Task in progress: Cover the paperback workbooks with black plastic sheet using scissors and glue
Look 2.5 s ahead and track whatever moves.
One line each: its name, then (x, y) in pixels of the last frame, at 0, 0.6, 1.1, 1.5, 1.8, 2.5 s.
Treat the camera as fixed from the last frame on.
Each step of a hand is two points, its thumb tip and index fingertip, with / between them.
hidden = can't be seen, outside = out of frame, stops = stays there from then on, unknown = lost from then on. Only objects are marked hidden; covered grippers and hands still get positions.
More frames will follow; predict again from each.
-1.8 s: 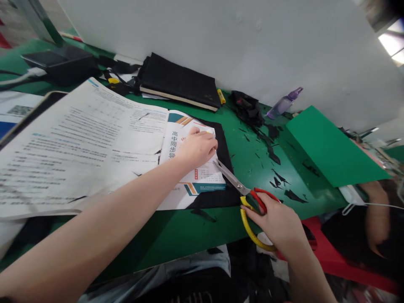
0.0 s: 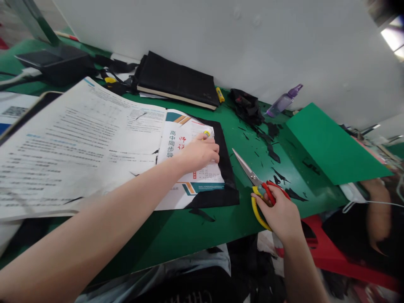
scissors with red and yellow handles: (256, 181) (255, 181) (260, 126) (245, 133) (246, 134) (250, 138)
yellow glue stick with white tip: (206, 135) (207, 134) (205, 135) (203, 136) (205, 133) (228, 141)
left hand: (211, 155)/(212, 164) (206, 150)/(206, 162) (205, 137)/(203, 131) (204, 140)/(200, 137) (206, 136)/(202, 132) (223, 148)/(225, 137)
right hand: (255, 194)/(262, 190) (254, 194)/(261, 190) (255, 140)/(263, 138) (245, 143)/(250, 140) (246, 143)/(251, 141) (229, 145)/(224, 142)

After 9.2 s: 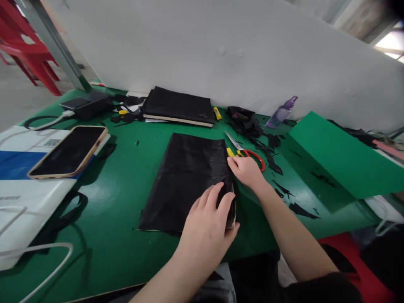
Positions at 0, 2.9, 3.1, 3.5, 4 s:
paperback workbook with partly attached black plastic cover: (189, 183) (156, 180) (156, 181) (155, 180) hidden
yellow glue stick with white tip: (231, 154) (249, 146) (252, 147) (236, 155) (247, 150)
left hand: (230, 222)/(234, 197) (140, 215)/(139, 221) (141, 214)/(140, 222) (141, 208)/(141, 203) unknown
right hand: (228, 158)/(234, 170) (246, 152)/(247, 141) (245, 151)/(248, 140) (227, 158)/(233, 147) (235, 150)/(243, 143)

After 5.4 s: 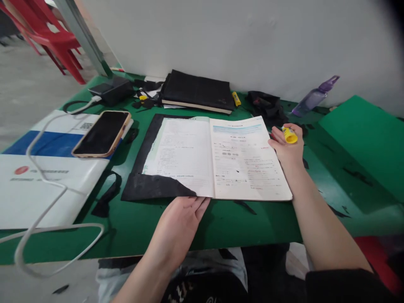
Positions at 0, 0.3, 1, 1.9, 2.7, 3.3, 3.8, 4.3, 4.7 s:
scissors with red and yellow handles: (265, 129) (265, 129) (265, 129) (267, 135) (267, 135) (266, 135) (271, 133) (244, 141) (207, 152)
yellow glue stick with white tip: (290, 136) (269, 139) (252, 154) (248, 152) stops
right hand: (268, 140)/(284, 127) (258, 147)/(263, 133) (247, 162)/(240, 146) (273, 144)/(274, 137) (273, 145)/(279, 140) (274, 144)/(280, 141) (280, 143)/(285, 136) unknown

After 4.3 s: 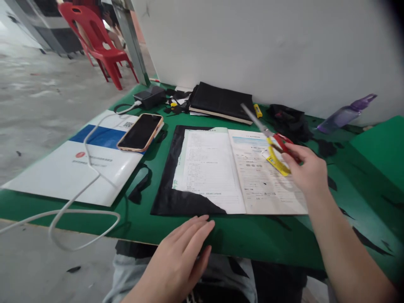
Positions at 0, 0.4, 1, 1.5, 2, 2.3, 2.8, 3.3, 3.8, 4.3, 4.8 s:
scissors with red and yellow handles: (270, 152) (234, 158) (244, 165) (261, 152) (260, 152) (254, 159) (244, 164) (244, 159) (245, 162) stops
left hand: (204, 244)/(215, 227) (196, 230)/(209, 223) (193, 202)/(201, 191) (193, 202)/(201, 192) (194, 204)/(201, 192) (199, 212)/(203, 198) (191, 214)/(204, 211) (202, 233)/(214, 217) (196, 226)/(204, 205) unknown

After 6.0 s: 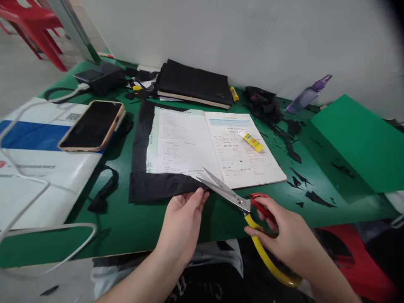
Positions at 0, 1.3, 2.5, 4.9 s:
scissors with red and yellow handles: (244, 205) (257, 218) (250, 206) (243, 138)
left hand: (207, 190)/(202, 191) (205, 189)/(197, 194) (205, 187)/(207, 184) (112, 203)/(109, 179)
right hand: (247, 228)/(252, 202) (265, 243)/(267, 216) (259, 226)/(259, 201) (240, 153)/(251, 140)

